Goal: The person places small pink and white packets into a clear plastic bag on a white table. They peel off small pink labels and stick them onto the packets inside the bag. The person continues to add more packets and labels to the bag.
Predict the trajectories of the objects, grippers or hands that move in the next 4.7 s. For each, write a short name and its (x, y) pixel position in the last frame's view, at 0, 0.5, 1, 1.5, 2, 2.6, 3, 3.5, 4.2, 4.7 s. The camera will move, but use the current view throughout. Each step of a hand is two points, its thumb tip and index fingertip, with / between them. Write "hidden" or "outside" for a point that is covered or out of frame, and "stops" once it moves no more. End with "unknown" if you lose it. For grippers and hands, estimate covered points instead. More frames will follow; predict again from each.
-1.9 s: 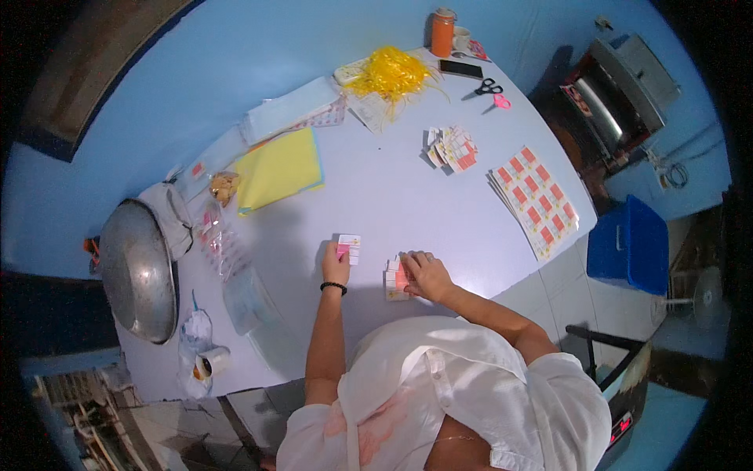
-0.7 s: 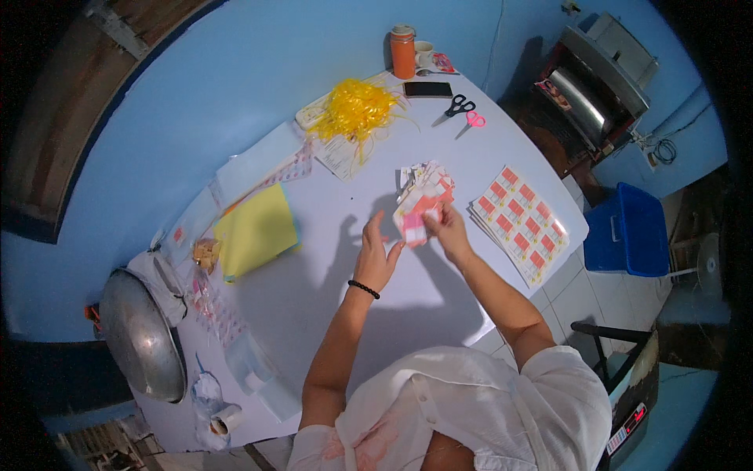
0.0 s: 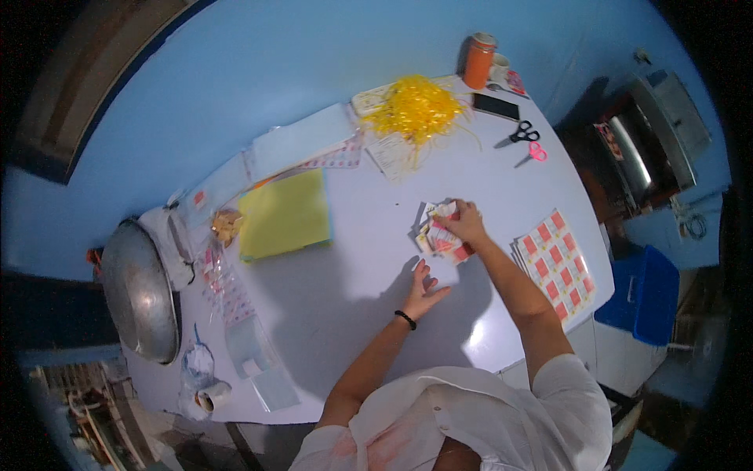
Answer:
pile of cut red and white labels: (442, 232) (337, 274) (322, 270) (324, 274) stops
stack of red printed label sheets: (557, 266) (557, 266) (557, 266) (546, 262) (532, 274) (527, 296) (511, 290) (451, 333) (294, 211) (286, 215)
left hand: (445, 288)/(421, 260) (337, 278)/(313, 274) (304, 269)/(287, 271) (338, 293)/(317, 276) (514, 292)/(508, 285) (488, 304)/(475, 290) (463, 301)/(456, 289) (405, 315)/(402, 302) (329, 341)/(319, 334) (280, 249)/(276, 243)
right hand: (434, 220)/(452, 201) (342, 271)/(361, 262) (402, 282)/(411, 262) (571, 283)/(590, 267) (554, 290)/(557, 278) (532, 292)/(532, 279) (531, 294)/(531, 273) (506, 297)/(502, 291) (340, 197)/(338, 195) (351, 202)/(352, 184)

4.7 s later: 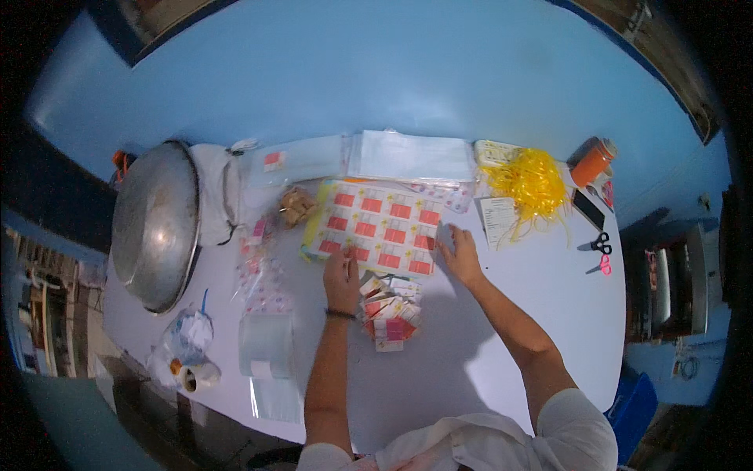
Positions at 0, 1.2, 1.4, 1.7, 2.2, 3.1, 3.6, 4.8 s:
pack of clear plastic bags: (412, 157) (406, 153) (413, 175) (477, 320) (511, 341) (510, 331) (500, 335) (521, 322)
pack of clear plastic bags: hidden hidden hidden hidden hidden (549, 389) (552, 404) (506, 352)
left hand: (352, 260)/(349, 252) (363, 160)/(350, 154) (367, 188)/(355, 168) (434, 328)/(423, 294) (469, 334)/(465, 314) (492, 346)/(495, 331) (511, 325)/(515, 307) (525, 374)/(525, 372)
right hand: (440, 244)/(449, 226) (492, 337)/(492, 327) (487, 336)/(488, 324) (532, 342)/(519, 332) (548, 361)/(550, 356) (578, 404)/(577, 392) (584, 408)/(584, 399) (545, 375)/(542, 370)

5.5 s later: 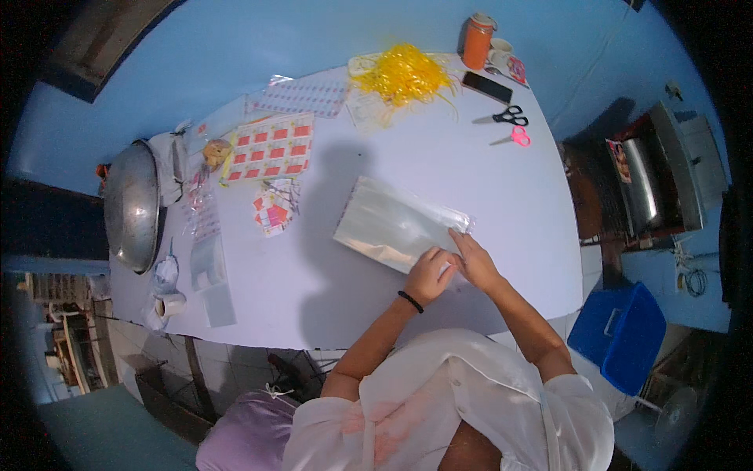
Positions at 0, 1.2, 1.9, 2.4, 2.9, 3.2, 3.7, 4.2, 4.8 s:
pack of clear plastic bags: hidden (405, 222) (385, 228) (379, 289) (384, 293) (392, 291) (441, 214) stops
pack of clear plastic bags: (400, 227) (385, 296) (385, 296) (385, 298) (385, 300) (390, 296) (439, 218) stops
left hand: (448, 266)/(449, 259) (378, 250)/(375, 238) (326, 224)/(319, 218) (334, 289)/(326, 281) (336, 297)/(316, 288) (349, 287)/(333, 277) (401, 181)/(395, 166) (479, 272)/(480, 255) (472, 266)/(469, 259)
right hand: (455, 257)/(453, 231) (468, 229)/(475, 216) (462, 213)/(461, 209) (433, 264)/(431, 262) (438, 277)/(443, 258) (442, 285)/(442, 267) (483, 240)/(490, 230) (496, 241)/(489, 238) (503, 272)/(505, 264)

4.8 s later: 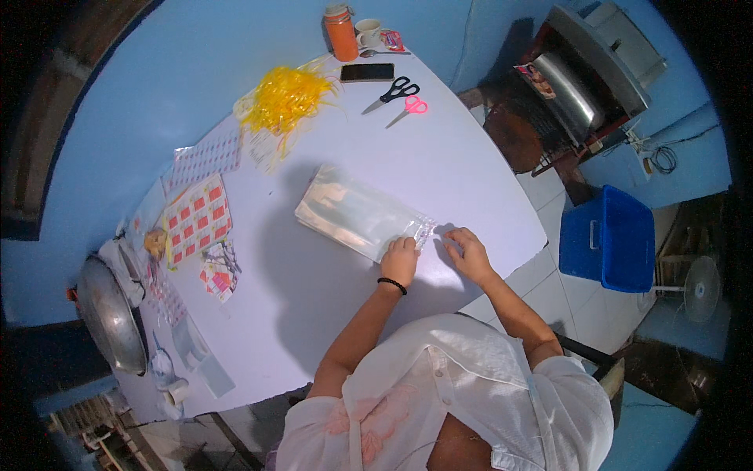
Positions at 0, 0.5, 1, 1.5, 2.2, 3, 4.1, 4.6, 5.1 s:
pack of clear plastic bags: (364, 215) (369, 219) (391, 235) (401, 239) (407, 242) (413, 237) (429, 239) (429, 235) (423, 236)
pack of clear plastic bags: (361, 218) (373, 223) (335, 207) stops
left hand: (417, 250)/(411, 246) (429, 251)/(425, 250) (363, 220)/(352, 201) (359, 223)/(344, 204) (346, 218)/(341, 218) (324, 214)/(323, 216) (417, 252)/(412, 241) (408, 245)/(407, 241) (359, 215)/(354, 200)
right hand: (448, 245)/(447, 235) (429, 248)/(423, 223) (442, 261)/(448, 243) (445, 260)/(446, 250) (453, 252)/(451, 249) (461, 246)/(457, 247) (475, 247)/(472, 244) stops

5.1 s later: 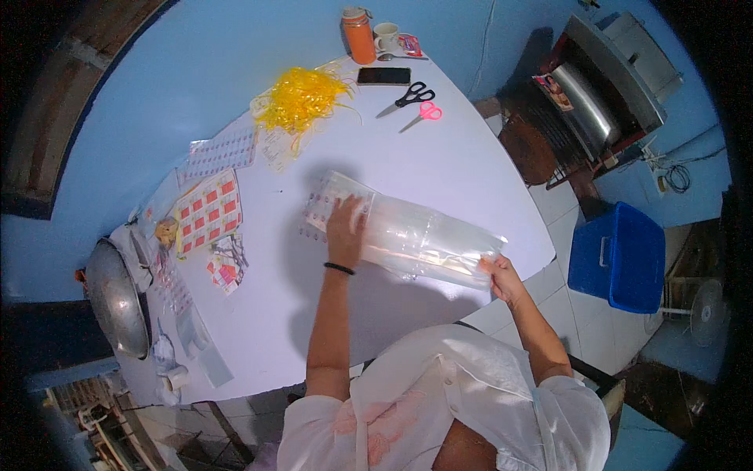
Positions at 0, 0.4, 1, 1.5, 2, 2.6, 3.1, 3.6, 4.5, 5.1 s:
pack of clear plastic bags: (429, 243) (401, 229) (375, 225) (401, 209) (421, 172) stops
left hand: (366, 217)/(363, 202) (338, 237)/(351, 220) (320, 218)/(303, 210) (349, 227)/(345, 226) (371, 220)/(365, 220) (353, 348)/(348, 340) (296, 341)/(293, 336) (256, 288)/(250, 284) (245, 279)/(243, 275) (244, 284)/(242, 277)
right hand: (480, 259)/(474, 252) (455, 256)/(450, 250) (425, 254)/(437, 239) (456, 209)/(468, 198) (461, 162)/(471, 139) (384, 318)/(368, 311) (295, 290)/(286, 278) (250, 289)/(243, 273) (246, 277)/(242, 250) (247, 282)/(236, 261)

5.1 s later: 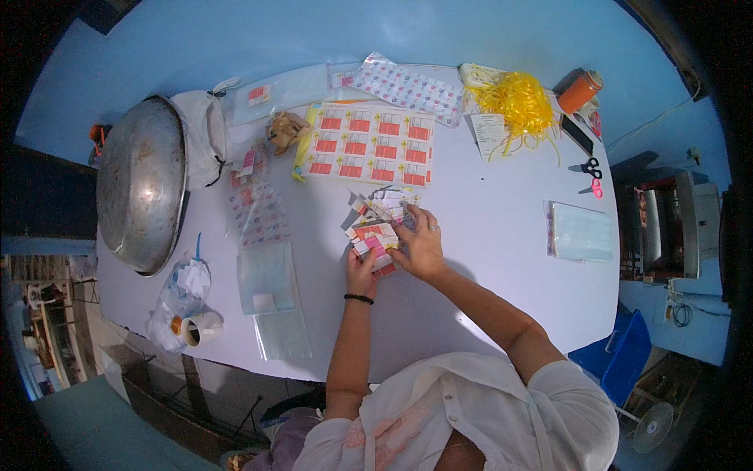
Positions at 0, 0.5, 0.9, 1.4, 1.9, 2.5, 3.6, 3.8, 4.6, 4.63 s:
pile of cut red and white labels: (378, 235) (377, 238) (373, 239) (364, 248) (365, 249) (362, 245) (319, 221) stops
bunch of cut pink and white labels: (394, 205) (395, 206) (390, 207) (388, 211) (382, 209) (390, 204) (495, 255) (546, 271) (576, 288) (576, 288)
left hand: (372, 247)/(368, 237) (374, 247)/(368, 238) (368, 247)/(367, 235) (362, 256)/(360, 240) (363, 255)/(361, 239) (359, 255)/(355, 234) (378, 237)/(363, 219) (373, 229)/(360, 217) (567, 276)/(575, 266) (567, 273)/(576, 263)
right hand: (393, 251)/(394, 221) (397, 213)/(414, 199) (390, 220)/(394, 202) (387, 229)/(387, 202) (383, 229)/(384, 198) (396, 219)/(401, 191) (503, 263)/(508, 246) (548, 279)/(555, 265) (579, 271)/(585, 257) (580, 270)/(588, 256)

